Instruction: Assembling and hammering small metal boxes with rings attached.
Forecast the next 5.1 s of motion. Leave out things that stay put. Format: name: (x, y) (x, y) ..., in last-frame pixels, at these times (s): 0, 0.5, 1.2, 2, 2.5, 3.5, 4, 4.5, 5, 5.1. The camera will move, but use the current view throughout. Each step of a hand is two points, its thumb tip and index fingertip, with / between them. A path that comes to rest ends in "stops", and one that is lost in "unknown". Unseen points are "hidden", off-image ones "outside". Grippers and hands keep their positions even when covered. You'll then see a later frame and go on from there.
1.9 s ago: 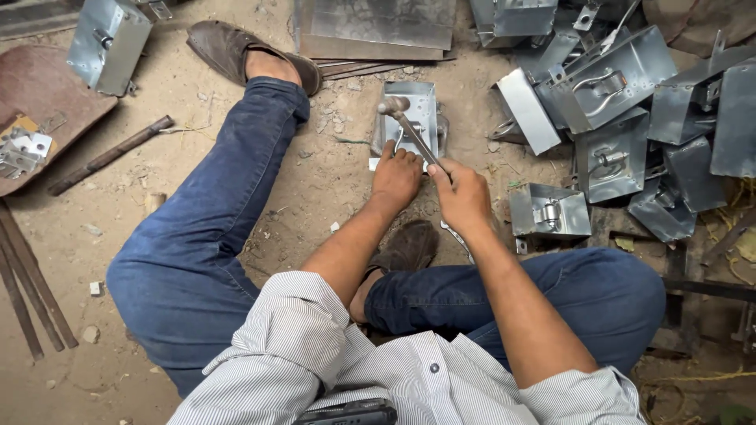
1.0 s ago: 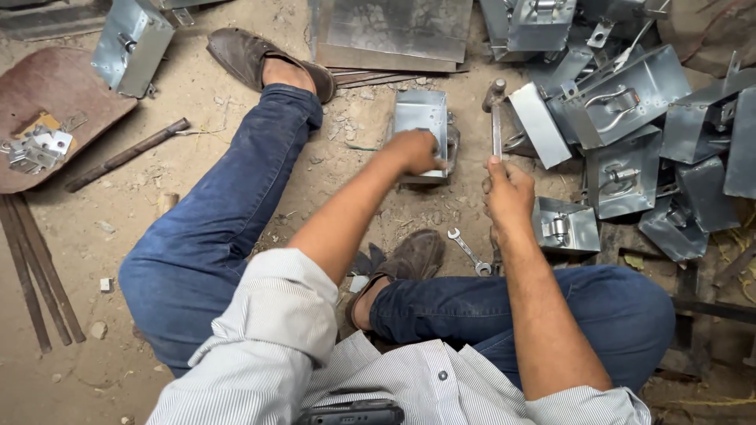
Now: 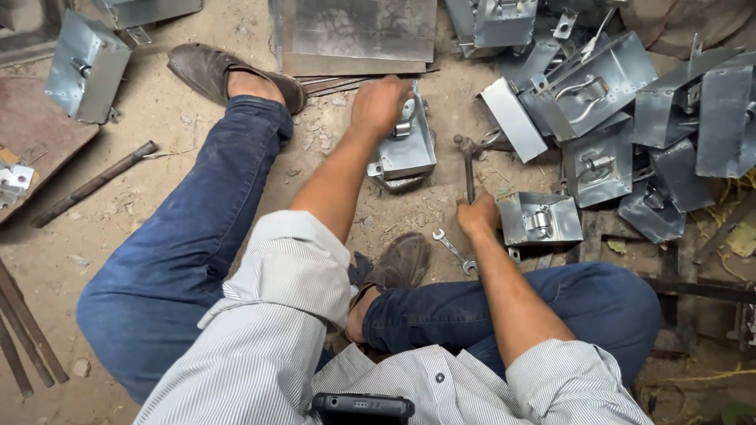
metal box with ring handle: (402, 136) (399, 129) (393, 137) (391, 145) (391, 142) stops
hammer: (469, 171) (417, 211) stops
open-ended wrench: (455, 251) (438, 232) (440, 217) (402, 166) (397, 141) (394, 140) (395, 144) (399, 153) (397, 160) (392, 158)
left hand: (408, 98)/(409, 91) (394, 104)/(393, 93) (373, 168)/(361, 127) (400, 114)/(402, 111) (400, 111)/(400, 110) (396, 108)/(397, 105) stops
right hand: (458, 199)/(468, 198) (451, 225)/(451, 223) (444, 217)/(449, 211) (419, 159)/(425, 152) (421, 135)/(430, 131) (419, 132)/(427, 127) (418, 134)/(425, 126) (417, 150)/(423, 144) (425, 162)/(421, 152) (421, 161)/(418, 151)

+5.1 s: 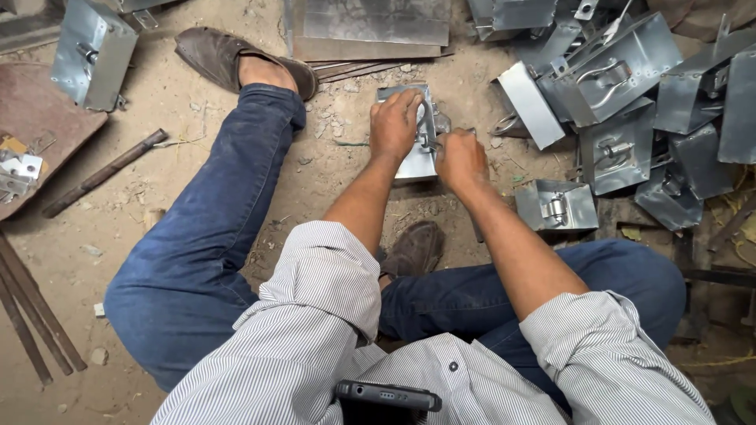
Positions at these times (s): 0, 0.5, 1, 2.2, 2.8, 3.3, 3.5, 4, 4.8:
open-ended wrench: (432, 145) (428, 137) (431, 128) (430, 134) (426, 142) (432, 138) (432, 132) (428, 144) (430, 135)
right hand: (442, 154)/(439, 144) (435, 138)/(435, 131) (438, 120)/(449, 116) (434, 134)/(444, 121) (429, 150)/(429, 147) (439, 132)/(446, 125) (436, 129)/(445, 119) (436, 148)/(434, 140) (436, 130)/(440, 120)

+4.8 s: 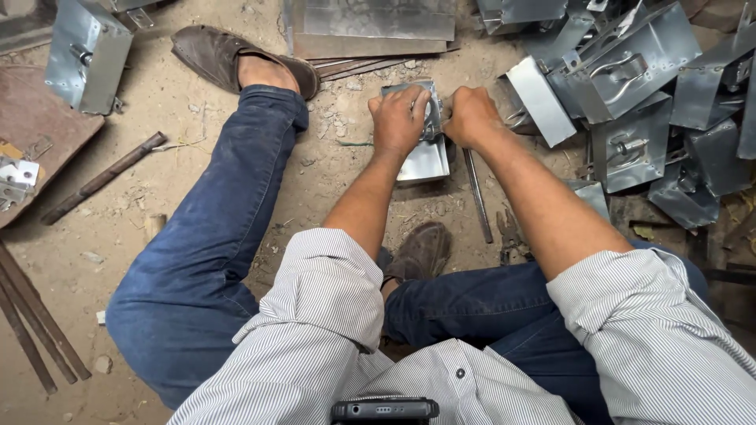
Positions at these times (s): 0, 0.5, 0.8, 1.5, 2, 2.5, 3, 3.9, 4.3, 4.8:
right hand: (447, 128)/(451, 117) (446, 120)/(454, 114) (447, 120)/(451, 112) (443, 118)/(456, 108) (443, 126)/(455, 119) (450, 145)/(448, 138) (443, 136)/(446, 133) (443, 110)/(441, 105) (443, 120)/(441, 109) (451, 108)/(453, 95)

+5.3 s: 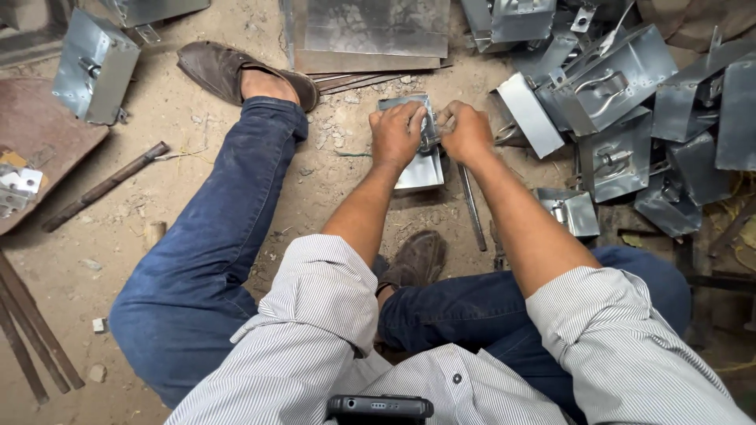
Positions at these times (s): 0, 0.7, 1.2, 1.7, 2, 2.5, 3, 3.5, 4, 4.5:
metal box with ring handle: (412, 142) (414, 141) (411, 146) (422, 147) stops
open-ended wrench: (436, 142) (441, 134) (439, 157) (477, 199) (487, 180) (427, 165) (417, 171) (422, 159) (423, 154) (425, 172)
left hand: (423, 110)/(421, 107) (423, 109)/(422, 110) (421, 110)/(421, 105) (428, 108)/(429, 102) (432, 118)/(438, 113) (430, 118)/(435, 114) (431, 115)/(432, 110) (433, 118)/(436, 110) (434, 121)/(438, 114) (425, 117)/(431, 110)
right hand: (444, 134)/(443, 125) (450, 122)/(447, 123) (447, 159)/(443, 151) (487, 199)/(483, 197) (492, 189)/(493, 181) (430, 172)/(431, 163) (425, 185)/(425, 169) (433, 172)/(434, 168) (435, 167)/(438, 159) (441, 187)/(436, 173)

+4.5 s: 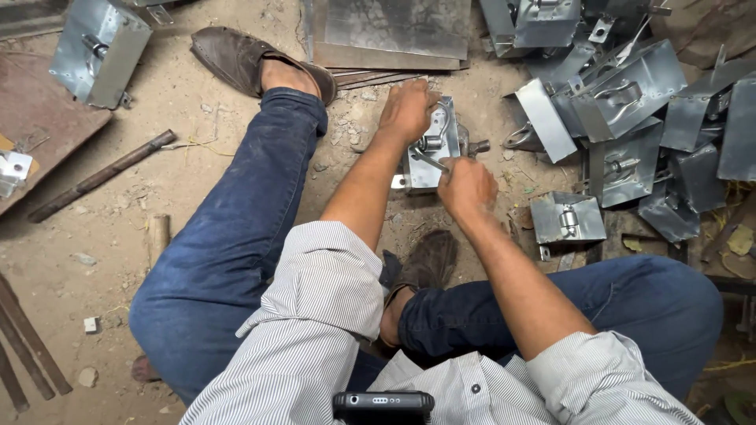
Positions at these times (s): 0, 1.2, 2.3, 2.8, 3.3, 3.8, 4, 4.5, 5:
open-ended wrench: (432, 162) (427, 141) (429, 141) (441, 173) (473, 193) (506, 213) stops
dark-handled pliers: (517, 234) (517, 234) (517, 234) (517, 234) (517, 234) (517, 234) (517, 234) (515, 221) (513, 212)
left hand: (435, 107)/(440, 101) (438, 106)/(439, 98) (438, 112)/(441, 104) (435, 113)/(442, 105) (435, 133)/(431, 102) (460, 152)/(433, 92) (453, 153)/(430, 95) (442, 150)/(434, 100) (444, 139)/(431, 101)
right hand: (448, 177)/(443, 163) (440, 144)/(442, 135) (444, 146)/(443, 138) (455, 180)/(446, 168) (546, 185)/(549, 161) (682, 225)/(672, 218) (659, 233)/(648, 224) (560, 282)/(545, 265) (525, 221)/(511, 206)

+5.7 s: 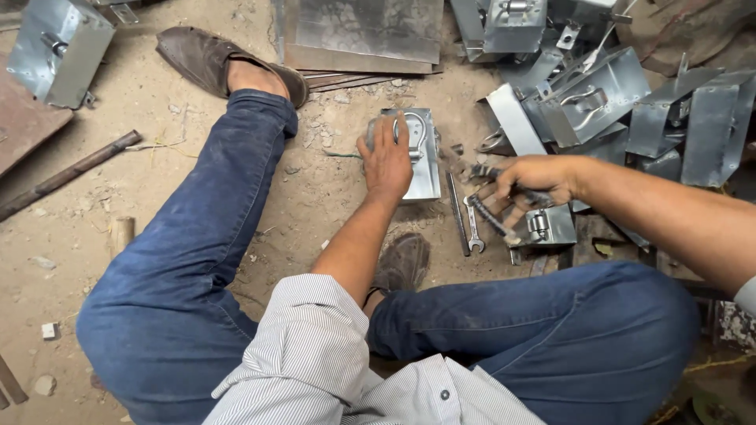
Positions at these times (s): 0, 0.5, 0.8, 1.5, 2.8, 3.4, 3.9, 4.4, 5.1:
dark-handled pliers: (482, 195) (457, 189) (452, 189) (450, 185) (449, 179) (447, 185) (448, 185) (444, 184) (443, 189)
left hand: (396, 154)/(399, 113) (394, 159)/(397, 115) (395, 159)/(399, 116) (422, 118)/(414, 115) (421, 130)/(419, 115) (431, 124)/(426, 121) (434, 126)/(427, 127) (432, 126)/(427, 125) (426, 124)/(422, 119)
right hand: (499, 193)/(475, 186) (456, 185)/(453, 194) (452, 185)/(449, 194) (455, 174)/(448, 184) (461, 182)/(464, 190) (458, 189)/(454, 195) (454, 193)/(449, 197) (447, 194)/(443, 173) (448, 206)/(441, 192)

